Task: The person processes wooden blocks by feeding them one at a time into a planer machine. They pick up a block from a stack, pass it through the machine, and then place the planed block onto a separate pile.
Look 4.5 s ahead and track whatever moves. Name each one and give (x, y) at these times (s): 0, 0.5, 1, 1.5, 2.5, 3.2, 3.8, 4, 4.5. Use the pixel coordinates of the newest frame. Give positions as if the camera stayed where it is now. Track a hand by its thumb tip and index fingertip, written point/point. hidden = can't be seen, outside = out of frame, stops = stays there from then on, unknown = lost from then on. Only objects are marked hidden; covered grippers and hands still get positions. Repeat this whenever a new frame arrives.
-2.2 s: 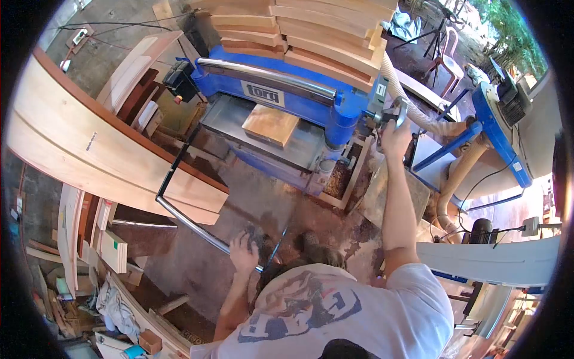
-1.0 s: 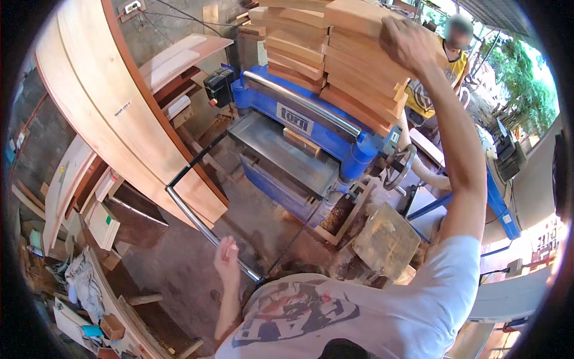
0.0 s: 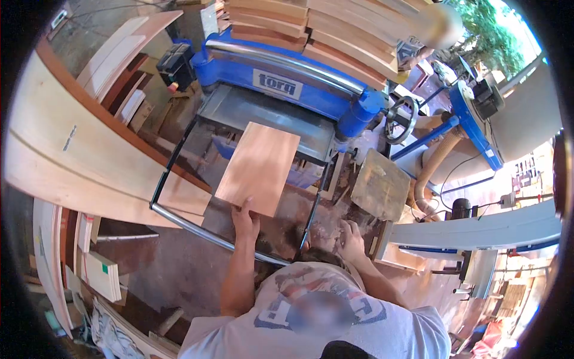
pinkish wooden block: (258, 168) (280, 136) (289, 125) (290, 118) (297, 111) (297, 111) hidden hidden hidden
golden-brown wooden block: hidden hidden hidden hidden outside (340, 204) (297, 135) (295, 130) (300, 120)
left hand: (250, 198)/(240, 189) (268, 155)/(266, 153) (266, 133)/(267, 140) (271, 120)/(264, 139) (247, 256)/(234, 250) (261, 221)/(268, 208) (275, 153)/(277, 151) (280, 141)/(277, 147) (279, 125)/(277, 131)
right hand: (339, 239)/(343, 221) (353, 250)/(360, 236) (360, 263)/(368, 254) (365, 250)/(376, 240) (453, 5)/(446, 8) (361, 172)/(349, 166) (367, 258)/(368, 258) (361, 263)/(365, 263) (367, 266)/(370, 266)

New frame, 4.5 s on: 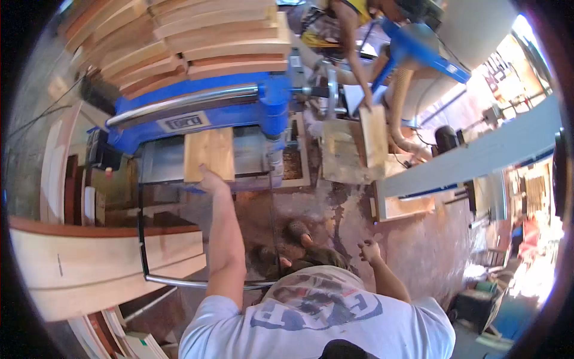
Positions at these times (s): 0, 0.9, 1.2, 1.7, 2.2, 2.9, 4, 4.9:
pale pink wooden block: hidden outside outside outside (265, 143) (205, 179) (204, 152) (200, 156)
left hand: (201, 163)/(206, 165) (206, 182)/(197, 193) (227, 282)/(218, 280) (215, 289)/(209, 285) (187, 260)/(206, 233) (201, 198)/(202, 195) (197, 166)/(195, 183) (207, 326)/(202, 317)
right hand: (360, 245)/(365, 242) (363, 56)/(366, 48) outside outside (387, 118)/(367, 105) (327, 230)/(331, 222) (336, 154)/(352, 134) outside

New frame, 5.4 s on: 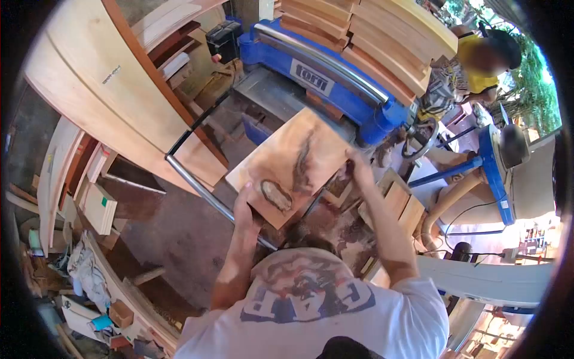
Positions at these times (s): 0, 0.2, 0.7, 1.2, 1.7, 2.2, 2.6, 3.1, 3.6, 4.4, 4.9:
wooden block with dark knot: (289, 167) (288, 151) (305, 124) (308, 117) (319, 105) (321, 100) (321, 100) (321, 100) (321, 100) hidden hidden
peach wooden block: hidden hidden hidden hidden hidden outside outside outside outside (279, 136) (309, 108)
left hand: (250, 185)/(261, 177) (253, 166)/(262, 161) (278, 139)/(282, 141) (282, 128)/(290, 131) (295, 112)/(293, 129) (286, 170)/(264, 159) (263, 226)/(254, 216) (262, 221)/(254, 212) (219, 176)/(231, 170) (252, 149)/(253, 144) (282, 114)/(273, 121)
right hand: (349, 151)/(342, 155) (337, 188)/(333, 190) (359, 258)/(358, 261) (359, 255)/(361, 256) (357, 263)/(364, 264) (411, 128)/(431, 114) outside outside (382, 5)/outside (340, 238)/(349, 230) (349, 276)/(359, 274)

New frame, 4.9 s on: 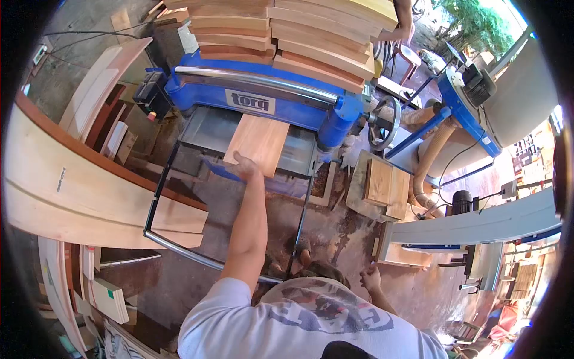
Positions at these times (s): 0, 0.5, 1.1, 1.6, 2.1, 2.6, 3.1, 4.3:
peach wooden block: (257, 144) (263, 133) (284, 140) (284, 140) (284, 140) hidden hidden hidden
yellow wooden block: (359, 7) (359, 7) (359, 7) outside (424, 104) (257, 197) (257, 153) (264, 141)
left hand: (235, 153)/(230, 161) (243, 135)/(230, 158) (257, 268)/(241, 260) (263, 265)/(251, 260) (244, 229)/(249, 214) (237, 219)/(243, 207) (242, 164)/(249, 166) (272, 252)/(262, 243)
right hand: (361, 273)/(369, 267) (364, 244)/(377, 234) (425, 68)/(417, 67) (386, 9)/(381, 17) (460, 129)/(440, 114) (338, 194)/(328, 198) (349, 262)/(358, 256) outside

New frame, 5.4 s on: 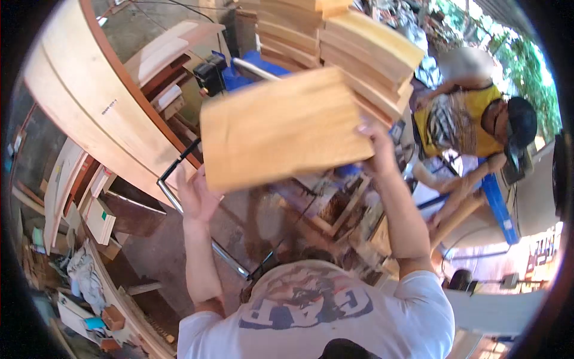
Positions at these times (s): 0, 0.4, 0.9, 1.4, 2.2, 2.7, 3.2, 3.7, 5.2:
orange-tan wooden block: (285, 128) (251, 183) (270, 155) (284, 138) (294, 135) (294, 135) (294, 135) hidden hidden
pale yellow streaked wooden block: (375, 38) (375, 38) (375, 38) (375, 38) (379, 39) (400, 101) (279, 184) (277, 151) (300, 136)
left hand: (181, 166)/(217, 154) (222, 198)/(224, 195) (255, 163)/(253, 168) (264, 146)/(255, 154) (264, 194)/(255, 194) (235, 213)/(248, 205) (244, 200)/(248, 194) (263, 162)/(265, 170) (275, 153)/(268, 168)
right hand: (360, 128)/(346, 126) (318, 207)/(311, 209) (330, 250)/(335, 249) (355, 246)/(363, 239) (422, 64)/(414, 75) (447, 141)/(436, 127) (322, 207)/(323, 195) (338, 243)/(347, 232) (412, 123)/(426, 116)

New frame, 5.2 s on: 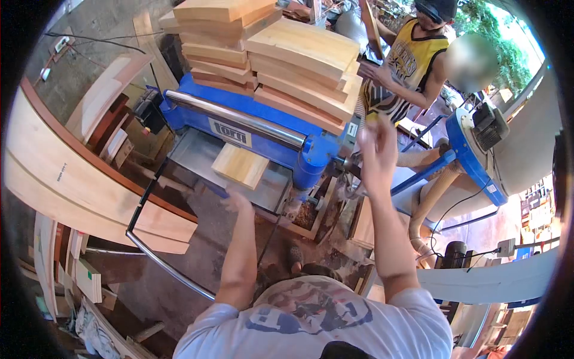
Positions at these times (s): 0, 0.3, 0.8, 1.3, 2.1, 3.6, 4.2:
pale yellow wooden block: (303, 48) (305, 47) (334, 98) (229, 229) (238, 175) stops
light cream wooden block: (220, 7) (220, 7) (220, 7) hidden hidden (218, 1) (203, 230)
left hand: (227, 183)/(225, 197) (212, 248)/(212, 245) (205, 257)/(211, 248) (203, 241)/(209, 236) (210, 182)/(217, 184) (216, 283)/(205, 282) (154, 272)/(170, 253)
right hand: (361, 132)/(379, 116) (340, 58)/(338, 70) (400, 126)/(385, 125) (283, 224)/(282, 212) (319, 252)/(324, 240) outside/(231, 6) (252, 206)/(246, 192)

